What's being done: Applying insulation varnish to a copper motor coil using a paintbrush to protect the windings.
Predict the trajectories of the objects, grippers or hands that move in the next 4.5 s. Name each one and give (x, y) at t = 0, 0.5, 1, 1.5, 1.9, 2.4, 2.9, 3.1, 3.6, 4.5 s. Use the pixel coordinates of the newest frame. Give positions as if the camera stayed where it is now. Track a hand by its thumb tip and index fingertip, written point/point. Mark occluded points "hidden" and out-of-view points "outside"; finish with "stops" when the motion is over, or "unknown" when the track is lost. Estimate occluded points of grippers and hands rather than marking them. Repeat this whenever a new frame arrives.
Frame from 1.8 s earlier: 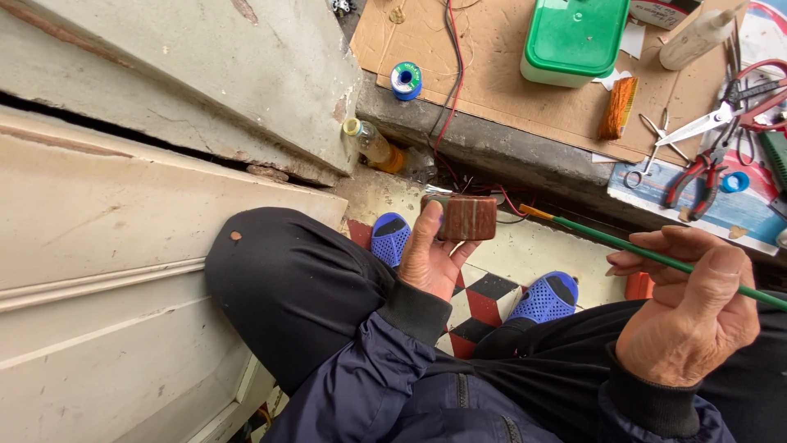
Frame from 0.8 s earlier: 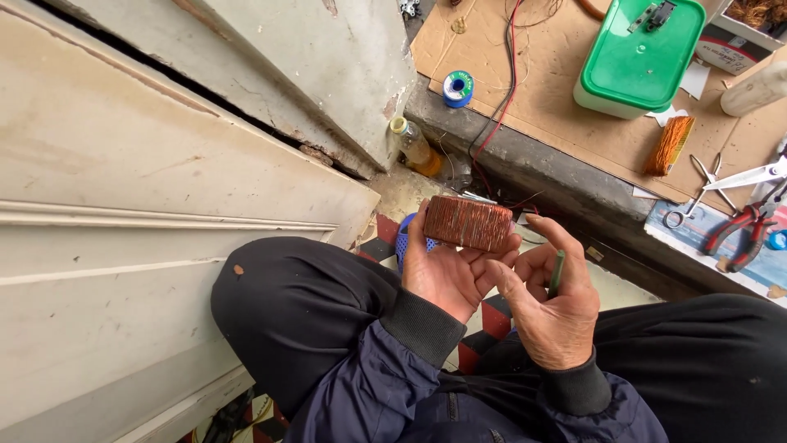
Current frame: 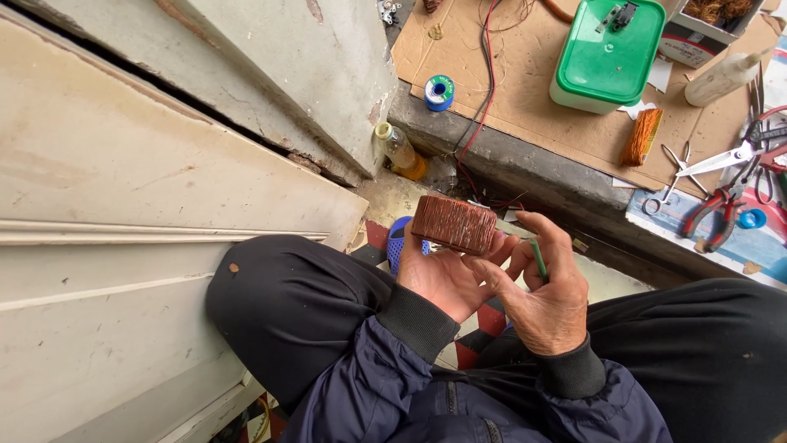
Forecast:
copper wire coil: (454, 224) (469, 234) (485, 239) (486, 241) (482, 233) (472, 233) (464, 228) (464, 228) (454, 229) (460, 238)
green-handled paintbrush: (541, 267) (532, 269) (545, 273) (542, 278) (535, 268) (528, 265) (575, 277) (595, 283) (609, 286) (615, 291)
left hand: (423, 215)/(484, 218) (435, 208)/(474, 224) (441, 198)/(470, 217) (439, 202)/(468, 217) (455, 224)/(470, 223) (445, 225)/(459, 221) (430, 213)/(455, 219) (428, 212)/(457, 222) (409, 221)/(476, 228) (421, 224)/(488, 235)
right hand: (476, 271)/(519, 217) (474, 265)/(512, 210) (473, 267)/(517, 208) (477, 265)/(520, 210) (480, 257)/(514, 208) (472, 265)/(511, 206) (545, 245)/(544, 214) (568, 248)/(556, 222) (595, 254)/(572, 222) (607, 255)/(579, 230)

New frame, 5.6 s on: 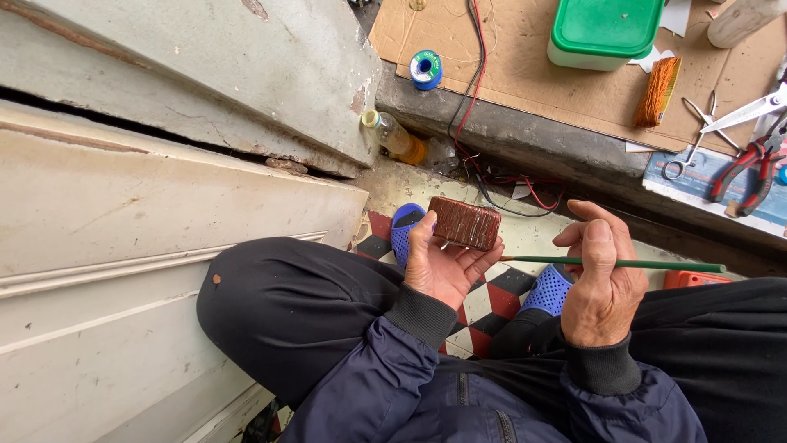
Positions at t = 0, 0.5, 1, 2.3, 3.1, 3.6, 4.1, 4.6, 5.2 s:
copper wire coil: (465, 223) (465, 223) (468, 224) (467, 223) (478, 219) (502, 218) (503, 222) (492, 227) (501, 222)
green-handled paintbrush: (612, 262) (609, 264) (607, 262) (518, 253) (527, 246) (544, 262) (542, 266) (533, 256) (543, 267)
left hand: (429, 218)/(463, 213) (436, 223)/(456, 214) (440, 225)/(459, 214) (427, 209)/(448, 214) (478, 232)/(445, 196) (458, 241)/(459, 199) (488, 250)/(471, 213) (477, 235)/(459, 199) (489, 237)/(467, 193)
right hand: (603, 228)/(576, 204) (600, 229)/(573, 207) (595, 227)/(569, 207) (467, 252)/(493, 207) (474, 244)/(501, 198) (489, 241)/(521, 198) (492, 244)/(526, 205) (475, 255)/(509, 202) (486, 247)/(520, 204)

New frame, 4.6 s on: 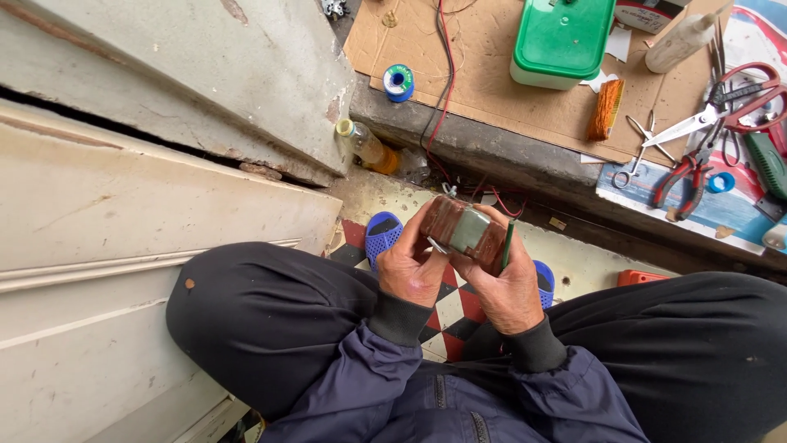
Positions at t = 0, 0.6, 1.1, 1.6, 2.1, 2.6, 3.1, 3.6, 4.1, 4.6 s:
copper wire coil: (465, 231) (473, 226) (470, 236) (477, 233) (476, 234) (474, 238) (476, 233) (470, 230) (385, 76) (237, 114)
green-handled paintbrush: (504, 260) (513, 269) (509, 270) (513, 269) (514, 259) (511, 272) (515, 274) (513, 273) (493, 146) (614, 127)
left hand: (450, 239)/(433, 205) (462, 241)/(441, 197) (463, 251)/(445, 189) (466, 259)/(425, 200) (479, 273)/(453, 206) (475, 266)/(454, 207) (457, 262)/(454, 201) (432, 227)/(459, 216) (273, 76)/(383, 43) (132, 122)/(236, 90)
right hand: (448, 259)/(480, 207) (459, 251)/(491, 209) (464, 268)/(486, 212) (464, 258)/(485, 224) (469, 271)/(476, 250) (466, 265)/(483, 246) (467, 257)/(489, 221) (467, 260)/(495, 216) (384, 177)/(419, 74) (658, 70)/(596, 94)

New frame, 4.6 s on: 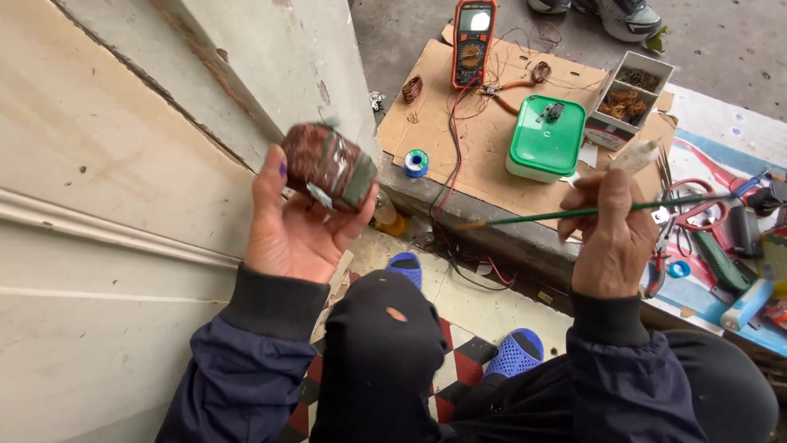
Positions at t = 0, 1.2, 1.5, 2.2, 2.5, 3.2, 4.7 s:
copper wire coil: (328, 167) (377, 275) (379, 275) (374, 273) (373, 270) (368, 243) (391, 226)
green-handled paintbrush: (596, 212) (372, 159) (371, 173) (375, 172) (375, 160) (408, 157) (494, 215)
left hand: (270, 162)/(324, 151) (361, 266)/(372, 270) (363, 266)/(376, 271) (357, 263)/(370, 271) (358, 262)/(368, 271) (356, 241)/(361, 245) (375, 230)/(388, 224)
right hand: (624, 177)/(583, 188) (371, 162)/(370, 155) (369, 180)/(371, 174) (370, 175)/(372, 172) (370, 156)/(376, 159) (402, 148)/(412, 154) (514, 204)/(518, 209)

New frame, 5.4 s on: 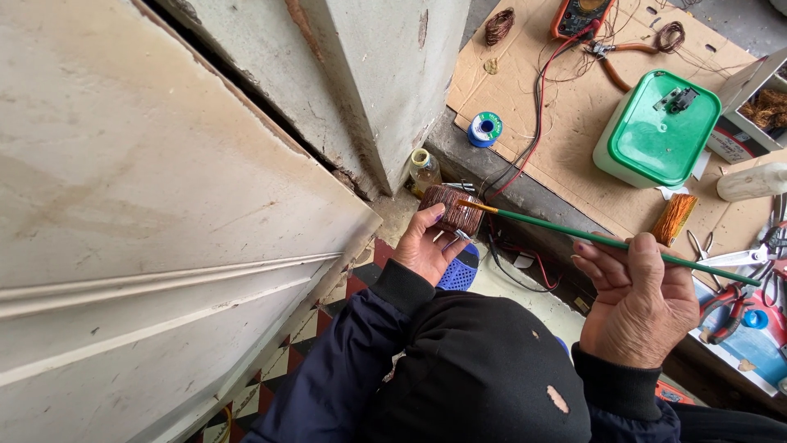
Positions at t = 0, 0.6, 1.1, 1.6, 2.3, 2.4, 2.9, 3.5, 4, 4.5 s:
copper wire coil: (451, 210) (453, 210) (474, 213) (527, 211) (579, 183) (578, 184) (571, 188) (574, 196) (571, 198) (563, 198)
green-handled paintbrush: (609, 242) (631, 249) (659, 280) (727, 315) (674, 314) (677, 304) (673, 286) (668, 285) stops
left hand: (434, 213)/(446, 204) (433, 211)/(445, 203) (445, 206)/(475, 203) (499, 196)/(534, 206) (558, 159)/(602, 186) (557, 161)/(602, 189) (547, 170)/(597, 197) (551, 175)/(605, 205) (549, 177)/(597, 210) (541, 179)/(582, 208)
right hand: (647, 239)/(643, 240) (688, 251)/(679, 248) (725, 296)/(709, 299) outside/(777, 339) (745, 350)/(717, 339) (743, 331)/(719, 321) (717, 306)/(704, 302) (710, 303)/(699, 299) (706, 309)/(699, 304) (712, 308)/(707, 302)

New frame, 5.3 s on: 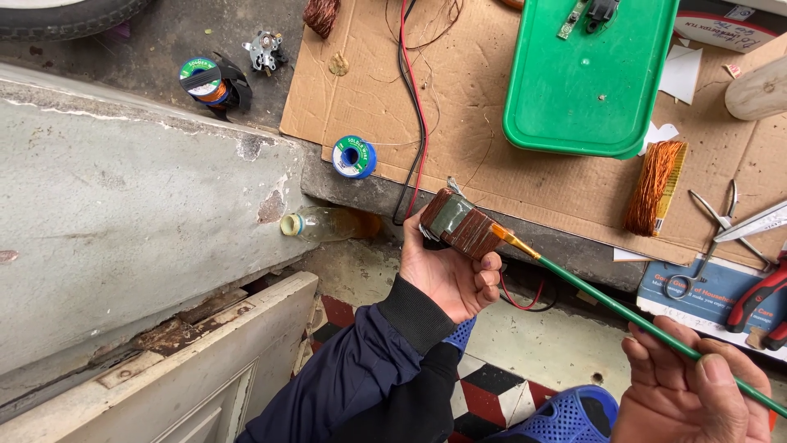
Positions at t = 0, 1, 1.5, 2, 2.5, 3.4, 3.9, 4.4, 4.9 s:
green-handled paintbrush: (643, 322) (631, 331) (628, 332) (634, 327) (630, 332) (636, 324) (641, 325) (641, 330) (626, 333)
left hand: (423, 203)/(489, 226) (425, 208)/(505, 234) (425, 207)/(507, 235) (426, 207)/(507, 232) (425, 208)/(506, 235) (427, 210)/(494, 233) (426, 210)/(493, 234) (425, 211)/(492, 237) (426, 211)/(507, 241)
right hand: (721, 366)/(720, 343) (695, 364)/(699, 344) (689, 363)/(690, 345) (713, 366)/(714, 349) (695, 365)/(701, 345) (705, 362)/(709, 341) (720, 365)/(715, 348) (724, 373)/(721, 353) (681, 360)/(689, 342)

